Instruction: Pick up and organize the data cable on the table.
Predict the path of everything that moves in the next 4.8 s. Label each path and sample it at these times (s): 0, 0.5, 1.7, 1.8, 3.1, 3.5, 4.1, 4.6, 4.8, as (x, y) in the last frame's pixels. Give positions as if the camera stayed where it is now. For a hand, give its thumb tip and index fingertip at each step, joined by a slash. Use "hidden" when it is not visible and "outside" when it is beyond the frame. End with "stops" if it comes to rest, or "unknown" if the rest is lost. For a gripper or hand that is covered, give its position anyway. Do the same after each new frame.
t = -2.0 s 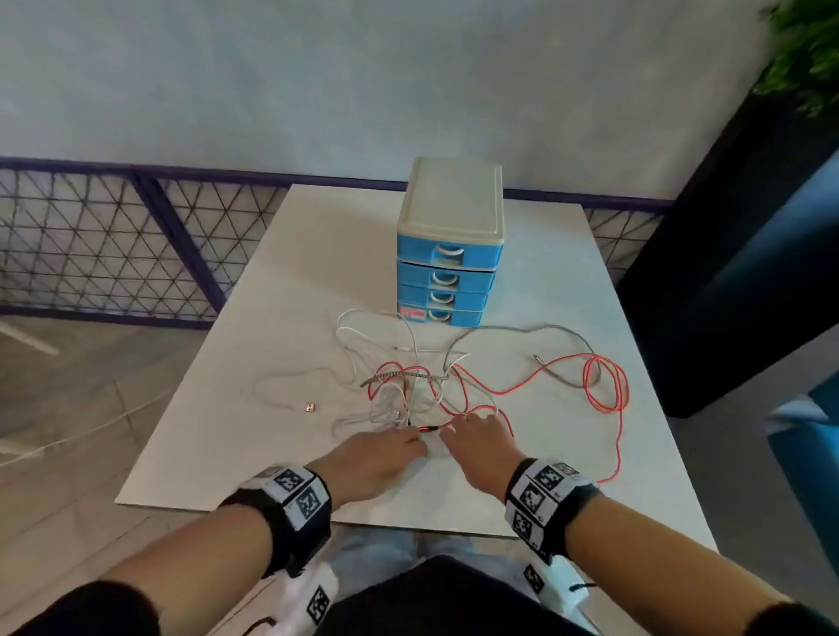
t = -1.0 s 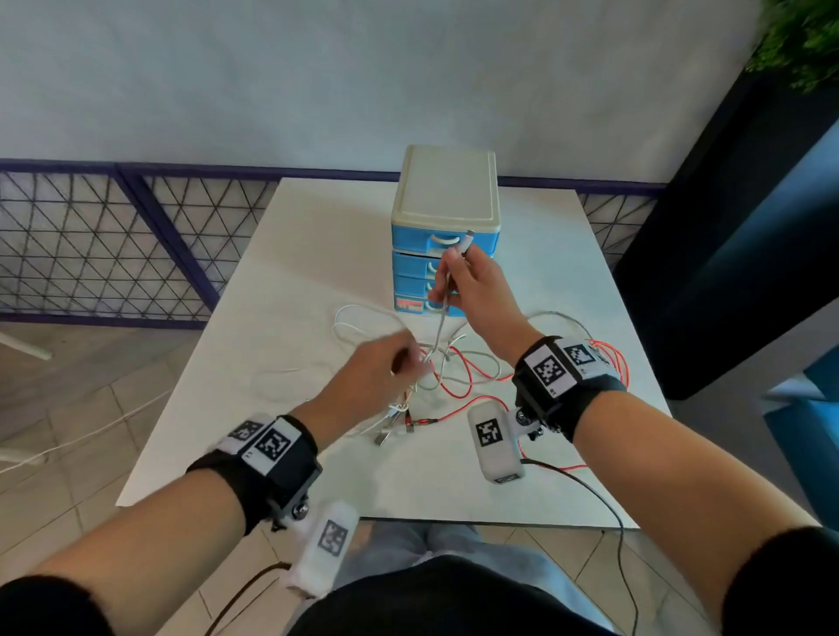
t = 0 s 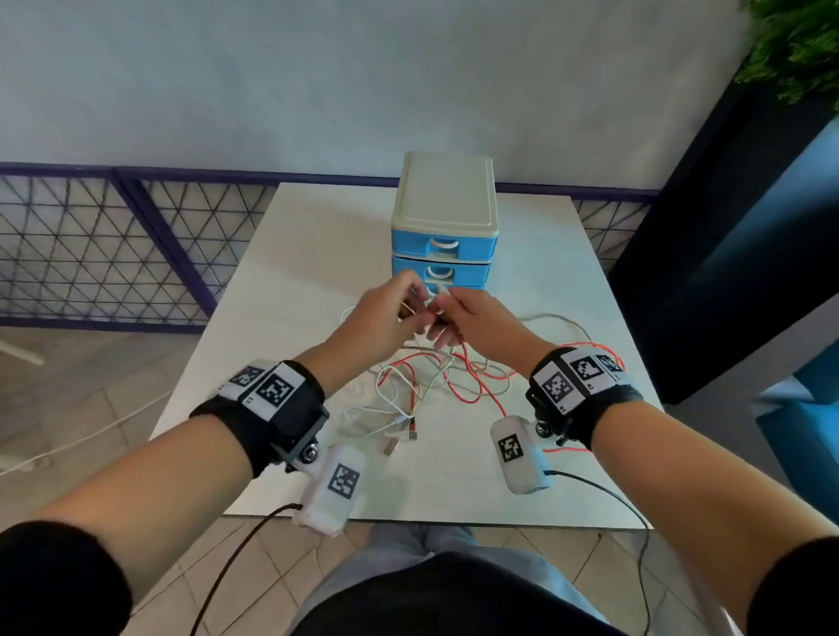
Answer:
bunch of red, white and grey data cables: (437, 363) (444, 371) (428, 332) (429, 335) (448, 334) (448, 337) (459, 343) (462, 335) (460, 345)
left hand: (431, 316)/(424, 303) (410, 431)/(406, 436) (410, 256)/(414, 263) (410, 260)/(413, 264) (418, 308)/(417, 324) (407, 282)/(410, 306) (346, 285)/(343, 305) (478, 289)/(471, 271) (496, 308)/(487, 317)
right hand: (437, 292)/(431, 319) (446, 291)/(452, 316) (441, 255)/(426, 256) (454, 249)/(440, 256) (473, 226)/(462, 251) (459, 249)/(452, 275) (509, 236)/(501, 258) (479, 222)/(468, 234) (477, 196)/(463, 214)

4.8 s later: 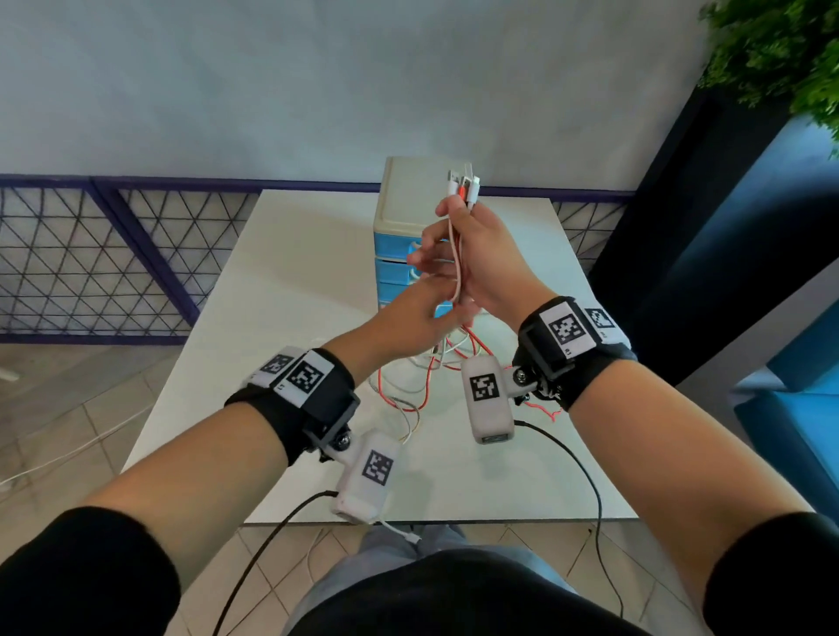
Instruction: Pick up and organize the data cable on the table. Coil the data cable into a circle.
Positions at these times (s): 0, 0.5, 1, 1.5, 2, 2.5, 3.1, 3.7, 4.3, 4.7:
bunch of red, white and grey data cables: (443, 344) (429, 328) (433, 324) (428, 338) (436, 346) (426, 341) (420, 330) (442, 330) (431, 321) (419, 331)
left hand: (477, 306)/(468, 315) (412, 323)/(412, 328) (375, 375)/(380, 346) (381, 326)/(388, 298) (345, 469)/(345, 445) (376, 336)/(380, 334) (419, 231)/(394, 213) (459, 296)/(422, 260) (459, 265)/(459, 289) (446, 288)/(433, 300)
right hand: (454, 198)/(441, 215) (458, 207)/(451, 231) (524, 156)/(512, 181) (500, 181)/(487, 207) (481, 226)/(459, 224) (454, 227)/(441, 242) (439, 208)/(426, 222) (440, 199)/(431, 213) (443, 183)/(430, 196) (452, 181)/(441, 203)

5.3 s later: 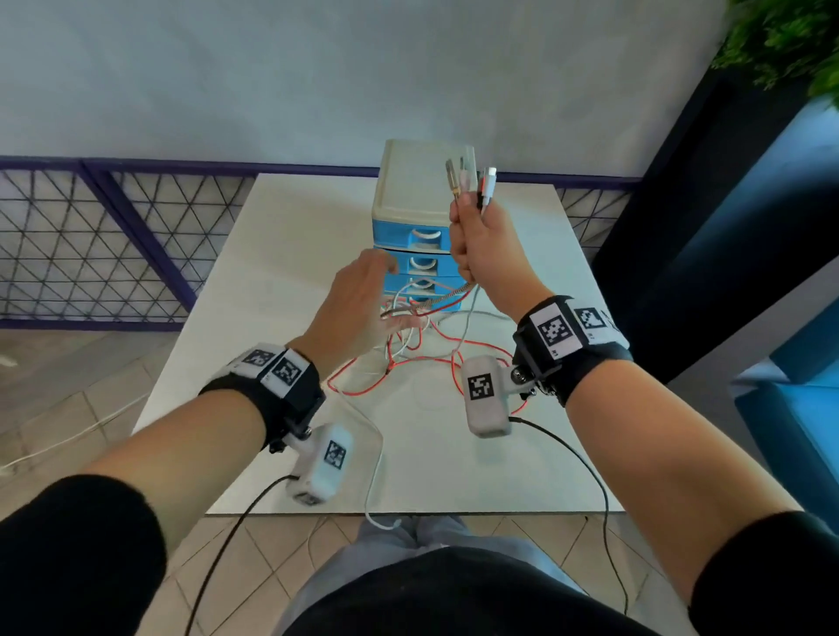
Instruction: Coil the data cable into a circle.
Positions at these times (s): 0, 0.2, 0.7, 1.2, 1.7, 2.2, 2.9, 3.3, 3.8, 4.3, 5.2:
bunch of red, white and grey data cables: (426, 321) (421, 314) (426, 326) (419, 335) (425, 336) (430, 324) (427, 321) (427, 332) (420, 344) (414, 324) (423, 319)
left hand: (417, 324)/(395, 277) (396, 379)/(402, 374) (374, 422)/(382, 424) (356, 259)/(354, 256) (361, 287)/(362, 243) (377, 236)/(392, 254) (436, 247)/(454, 274) (452, 265)/(462, 285) (458, 299)/(436, 336) (414, 272)/(416, 306) (432, 267)/(429, 261)
right hand: (468, 193)/(459, 219) (461, 198)/(453, 224) (445, 209)/(442, 246) (405, 286)/(433, 296) (420, 286)/(452, 297) (466, 225)/(451, 243) (425, 223)/(405, 230) (424, 210)/(412, 243) (486, 185)/(469, 214) (493, 185)/(479, 188) (442, 230)/(424, 248)

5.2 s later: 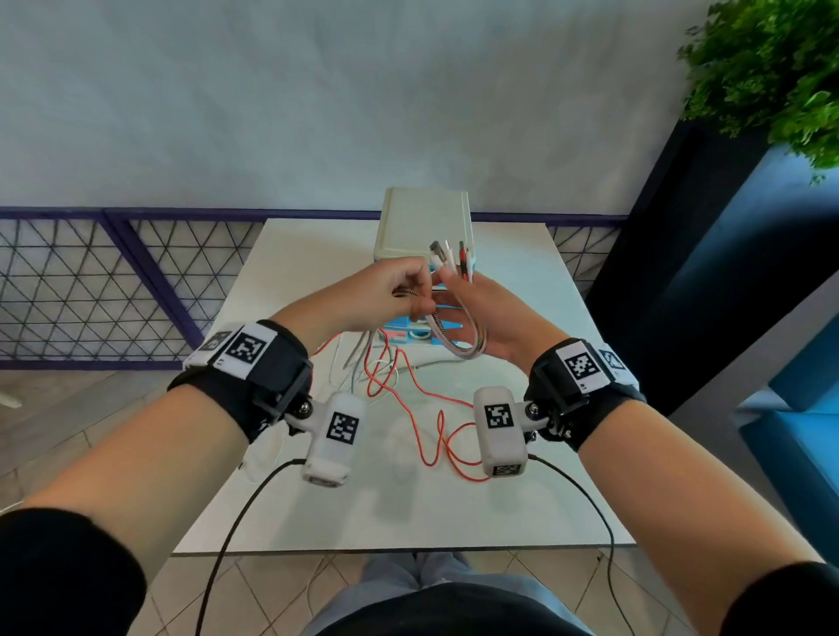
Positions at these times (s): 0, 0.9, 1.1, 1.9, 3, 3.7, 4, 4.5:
bunch of red, white and grey data cables: (422, 351) (408, 365) (404, 365) (404, 333) (414, 354) (415, 343) stops
left hand: (430, 303)/(427, 297) (423, 303)/(419, 338) (417, 303)/(409, 331) (391, 346)/(383, 359) (350, 354)/(350, 329) (371, 376)/(393, 382) (370, 366)/(366, 353) (393, 416)/(384, 437)
right hand: (439, 269)/(422, 285) (417, 289)/(422, 309) (422, 284)/(424, 305) (478, 240)/(471, 259) (460, 242)/(458, 259) (440, 224)/(440, 251) (460, 234)/(456, 258) (442, 244)/(438, 266)

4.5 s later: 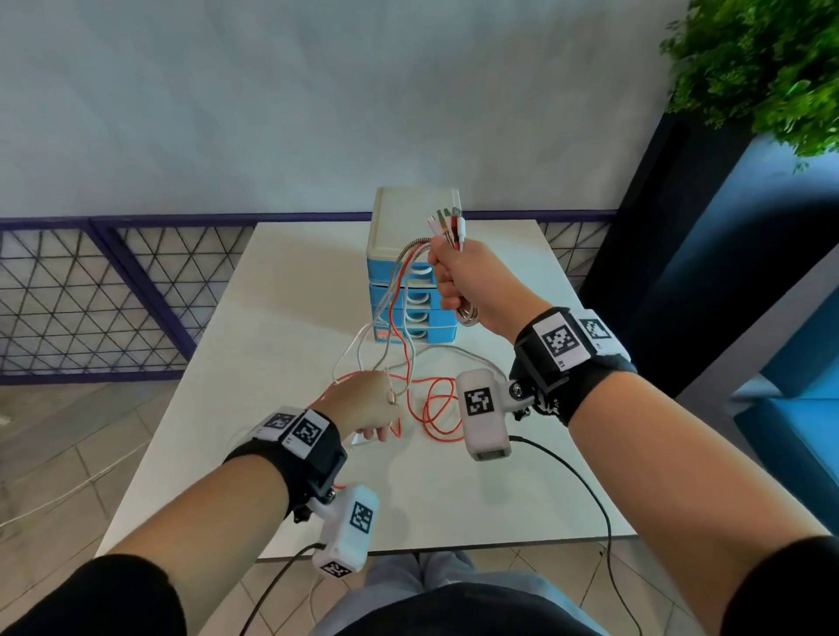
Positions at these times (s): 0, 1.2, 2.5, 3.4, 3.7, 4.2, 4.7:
left hand: (391, 415)/(383, 436) (319, 248)/(345, 244) (325, 277)/(332, 293) (402, 317)/(404, 320) (402, 281)/(414, 297) (400, 268)/(406, 295) (380, 284)/(385, 310)
right hand: (435, 239)/(432, 262) (457, 271)/(449, 285) (461, 257)/(451, 269) (431, 273)/(424, 294) (420, 276)/(406, 309) (420, 277)/(404, 315) (481, 252)/(465, 274)

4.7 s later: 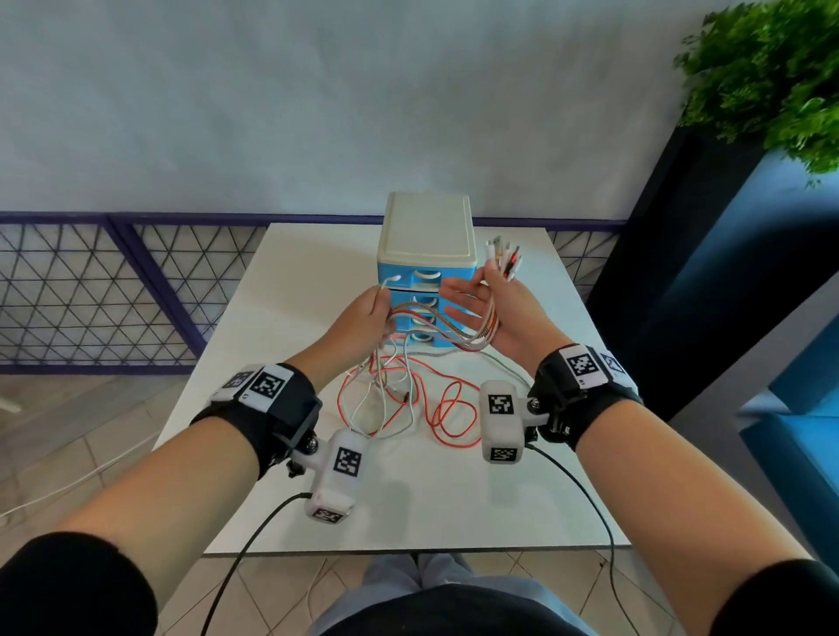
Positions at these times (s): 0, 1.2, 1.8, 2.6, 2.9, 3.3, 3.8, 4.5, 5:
bunch of red, white and grey data cables: (433, 344) (436, 343) (430, 345) (435, 342) (434, 346) (449, 345) (464, 332) (443, 348) (439, 351)
left hand: (390, 287)/(394, 313) (428, 327)/(418, 332) (427, 251)/(421, 246) (333, 344)/(348, 347) (357, 325)/(372, 322) (479, 320)/(473, 302) (481, 335)/(465, 350) (416, 292)/(426, 314) (418, 279)/(428, 296)
right hand: (490, 259)/(474, 280) (451, 259)/(433, 268) (430, 270)/(414, 280) (505, 239)/(493, 255) (472, 254)/(456, 263) (462, 240)/(454, 257) (473, 230)/(464, 255) (451, 281)/(452, 299) (431, 280)/(408, 291)

